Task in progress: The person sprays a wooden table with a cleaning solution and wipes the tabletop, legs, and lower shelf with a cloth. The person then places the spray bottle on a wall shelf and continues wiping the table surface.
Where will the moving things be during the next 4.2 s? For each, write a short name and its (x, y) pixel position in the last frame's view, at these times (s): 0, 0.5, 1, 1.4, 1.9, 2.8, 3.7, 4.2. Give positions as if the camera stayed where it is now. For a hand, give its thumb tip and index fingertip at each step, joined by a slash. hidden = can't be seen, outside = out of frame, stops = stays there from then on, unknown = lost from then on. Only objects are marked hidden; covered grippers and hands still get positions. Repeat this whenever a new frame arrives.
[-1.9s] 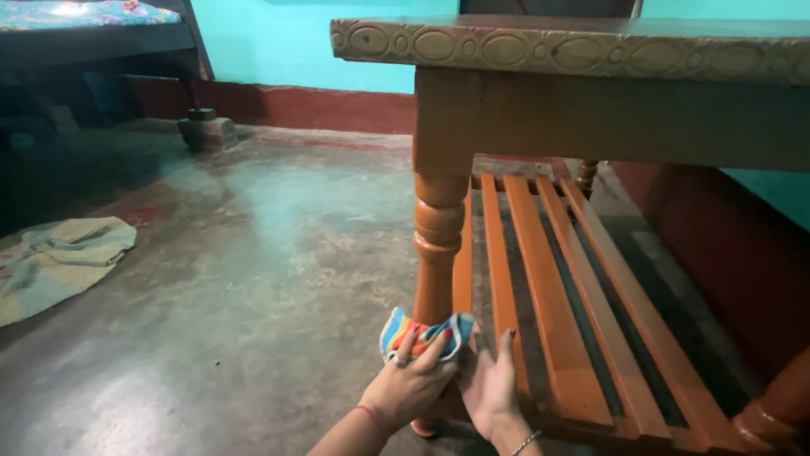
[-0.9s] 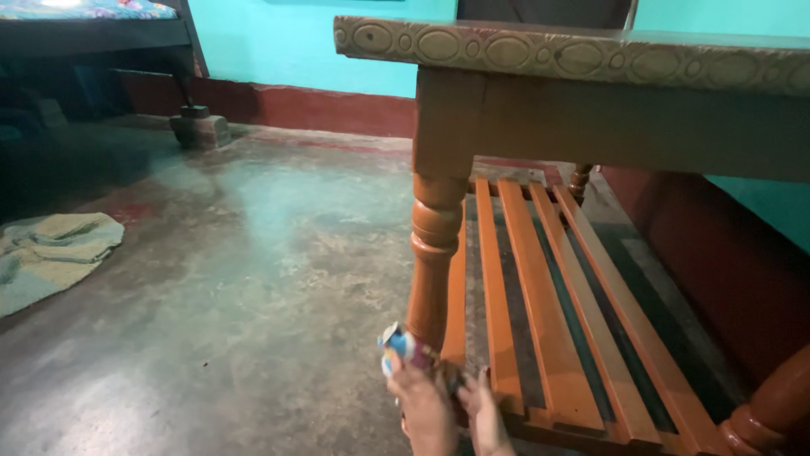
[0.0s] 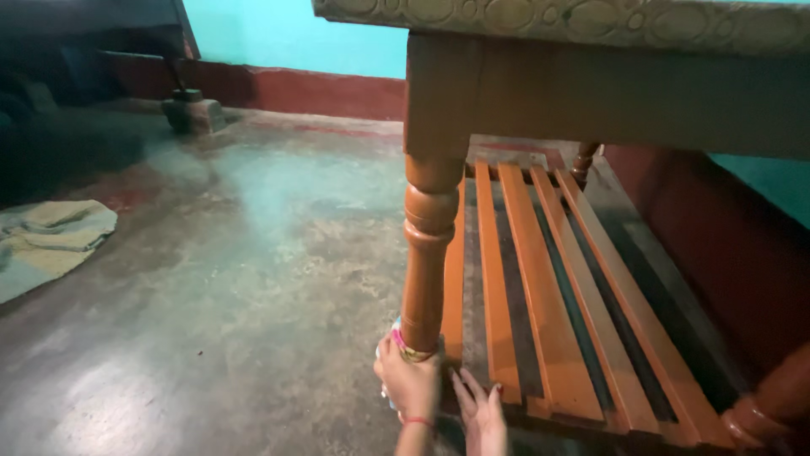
multicolored striped cloth: (400, 345) (409, 371) (413, 381) (398, 354) (405, 359) (417, 381) (386, 374) (399, 388)
left hand: (440, 345)/(400, 328) (444, 376)/(406, 371) (432, 388)/(406, 375) (397, 356)/(400, 357) (392, 342)/(402, 337) (428, 418)/(433, 388) (401, 386)/(392, 372) (386, 381)/(401, 373)
right hand: (498, 382)/(464, 373) (494, 373)/(470, 363) (474, 379)/(463, 364) (461, 395)/(454, 370) (455, 393)/(450, 368) (464, 408)/(457, 386) (463, 404)/(456, 375) (457, 405)/(455, 373)

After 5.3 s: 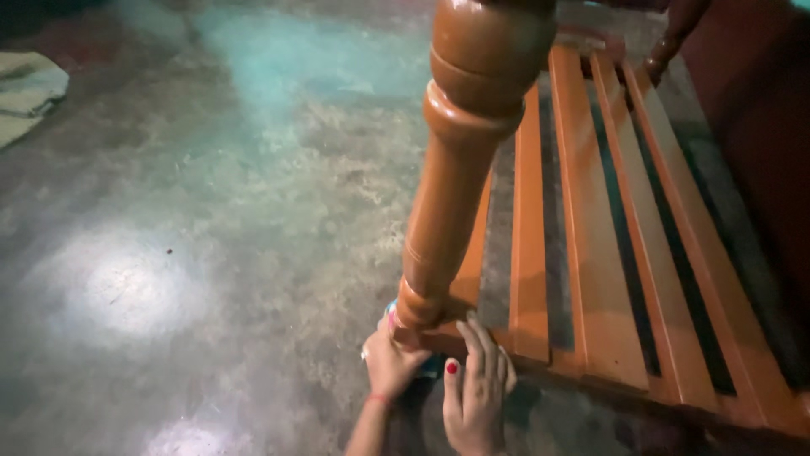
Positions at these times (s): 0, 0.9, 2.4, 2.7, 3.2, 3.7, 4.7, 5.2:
multicolored striped cloth: (400, 329) (396, 357) (611, 273) outside hidden hidden hidden hidden
left hand: (431, 347)/(405, 315) (420, 374)/(413, 374) (644, 306)/(630, 285) (696, 114)/(604, 107) unknown
right hand: (453, 362)/(467, 323) (457, 367)/(463, 330) (643, 320)/(625, 292) (595, 224)/(785, 60) unknown

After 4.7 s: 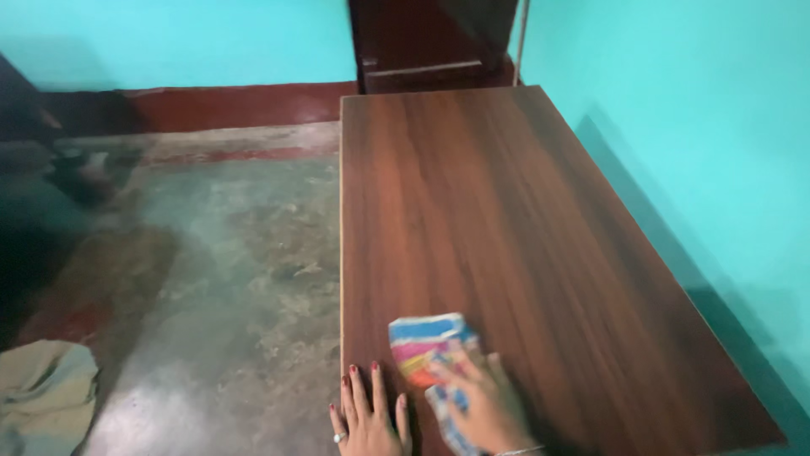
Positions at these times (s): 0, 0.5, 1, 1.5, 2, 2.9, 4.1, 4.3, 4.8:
multicolored striped cloth: (433, 361) (569, 304) (384, 385) (665, 371) (555, 393) (545, 411) outside stops
left hand: (400, 398)/(370, 368) (389, 403)/(363, 371) (385, 405)/(346, 377) (389, 399)/(358, 368) (386, 417)/(357, 385) (384, 420)/(348, 365) outside outside outside
right hand: (450, 394)/(438, 360) (531, 318)/(556, 293) (401, 441)/(380, 415) (660, 403)/(659, 371) (516, 427)/(538, 400) (577, 449)/(557, 413) outside unknown

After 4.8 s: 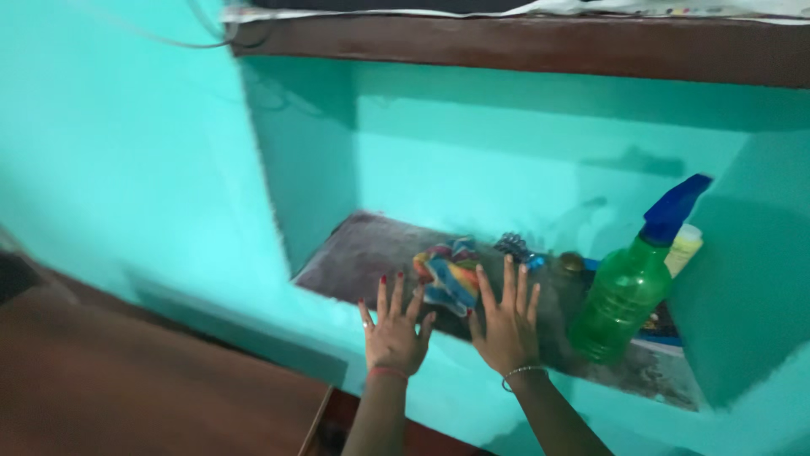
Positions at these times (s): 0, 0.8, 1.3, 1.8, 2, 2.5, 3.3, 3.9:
left hand: (432, 317)/(422, 281) outside/(117, 398) outside outside outside outside outside unknown
right hand: (471, 313)/(481, 265) (256, 399)/(286, 343) outside outside outside outside outside outside

